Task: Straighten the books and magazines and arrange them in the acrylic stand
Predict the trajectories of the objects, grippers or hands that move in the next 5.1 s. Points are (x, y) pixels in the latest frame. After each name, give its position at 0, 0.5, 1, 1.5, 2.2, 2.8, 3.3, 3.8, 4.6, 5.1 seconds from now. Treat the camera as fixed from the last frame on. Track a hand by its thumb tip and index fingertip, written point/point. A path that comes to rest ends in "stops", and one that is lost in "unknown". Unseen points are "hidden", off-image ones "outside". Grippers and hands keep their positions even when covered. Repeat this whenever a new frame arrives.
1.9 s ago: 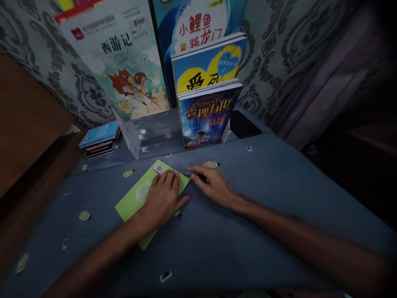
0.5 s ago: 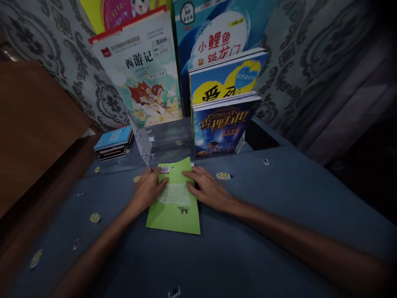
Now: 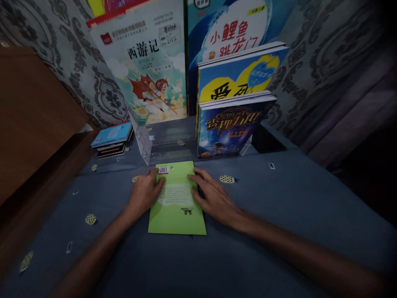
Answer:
left hand: (161, 177)/(160, 172) (160, 174)/(159, 168) (161, 173)/(163, 166) (189, 173)/(193, 164) (197, 218)/(208, 205) (192, 219)/(201, 214) (204, 245)/(202, 211) (197, 232)/(195, 210) (193, 221)/(194, 217) (196, 215)/(198, 201)
right hand: (194, 188)/(185, 176) (189, 182)/(183, 173) (187, 174)/(182, 166) (194, 171)/(185, 157) (188, 174)/(184, 166) (158, 185)/(149, 181) (184, 184)/(173, 173) (200, 208)/(183, 195) (208, 213)/(193, 211) (208, 221)/(194, 224)

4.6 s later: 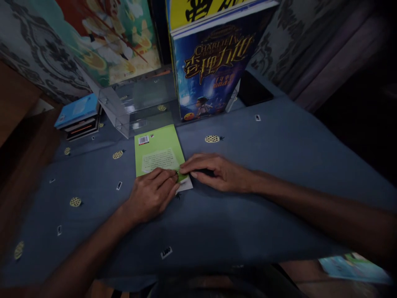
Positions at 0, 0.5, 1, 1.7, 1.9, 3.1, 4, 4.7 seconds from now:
left hand: (178, 183)/(179, 180) (180, 177)/(182, 164) (173, 137)/(176, 127) (141, 169)/(147, 156) (139, 198)/(149, 182) (140, 215)/(150, 199) (161, 186)/(168, 170) (149, 152)/(146, 138)
right hand: (192, 173)/(177, 174) (193, 180)/(179, 186) (194, 179)/(178, 183) (191, 178)/(176, 183) (191, 178)/(176, 184) (185, 194)/(166, 174) (191, 215)/(168, 203) (160, 149)/(157, 134)

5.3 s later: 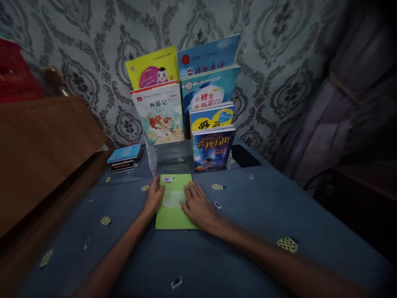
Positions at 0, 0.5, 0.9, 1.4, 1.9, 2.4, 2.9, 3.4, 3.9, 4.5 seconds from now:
green paperback with boy illustration: (176, 201) (178, 200) (176, 176) (188, 209) (189, 210) (188, 211) (187, 211) (186, 210) stops
left hand: (165, 185)/(163, 176) (167, 185)/(165, 180) (163, 175)/(163, 166) (167, 220)/(183, 213) (165, 222)/(182, 214) (165, 219)/(180, 209) (173, 206)/(177, 192) (207, 262)/(214, 232) (213, 206)/(209, 187) (178, 191)/(178, 180)
right hand: (182, 202)/(184, 187) (186, 203)/(192, 179) (189, 186)/(189, 179) (201, 197)/(196, 196) (174, 200)/(166, 190) (192, 191)/(187, 182) (192, 191)/(186, 183) (190, 189)/(186, 182) (196, 175)/(189, 172) (187, 187)/(185, 180)

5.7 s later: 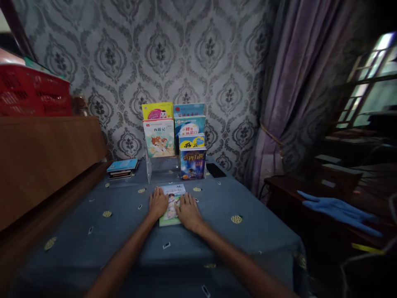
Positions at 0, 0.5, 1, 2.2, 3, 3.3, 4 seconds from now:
green paperback with boy illustration: (172, 204) (172, 202) (168, 198) (161, 195) (165, 196) (166, 195) (170, 191)
right hand: (176, 204)/(181, 195) (176, 204)/(180, 196) (172, 202)/(175, 193) (187, 188)/(182, 182) (186, 186)/(182, 185) (180, 189)/(175, 186) (181, 188)/(176, 187)

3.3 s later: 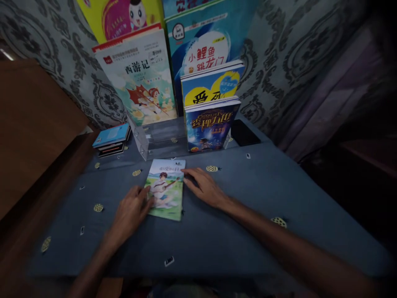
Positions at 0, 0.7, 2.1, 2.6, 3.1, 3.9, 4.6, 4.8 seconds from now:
green paperback with boy illustration: (164, 188) (171, 182) (170, 188) (162, 172) (164, 174) (151, 110) (152, 119) (151, 118)
left hand: (151, 197)/(151, 188) (164, 207)/(167, 191) (156, 171)/(155, 170) (140, 166)/(139, 159) (148, 176)/(146, 168) (131, 118)/(125, 106) (131, 121)/(127, 114) (130, 120)/(126, 114)
right hand: (184, 180)/(177, 173) (187, 175)/(179, 172) (184, 189)/(177, 176) (167, 178)/(164, 172) (175, 177)/(167, 173) (161, 103)/(159, 103) (164, 115)/(159, 95) (164, 118)/(161, 97)

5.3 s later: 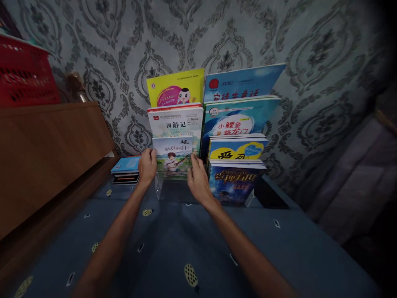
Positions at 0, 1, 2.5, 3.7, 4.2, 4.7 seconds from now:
light blue paperback: (127, 165) (127, 165) (130, 164) (120, 201) (137, 238) (171, 256)
left hand: (154, 150)/(155, 156) (151, 152)/(153, 156) (146, 168)/(146, 164) (124, 219)/(134, 211) (137, 276)/(156, 258) outside
right hand: (190, 168)/(188, 151) (192, 171)/(191, 153) (185, 223)/(179, 209) (181, 225)/(174, 219) (177, 228)/(171, 222) (201, 274)/(188, 259)

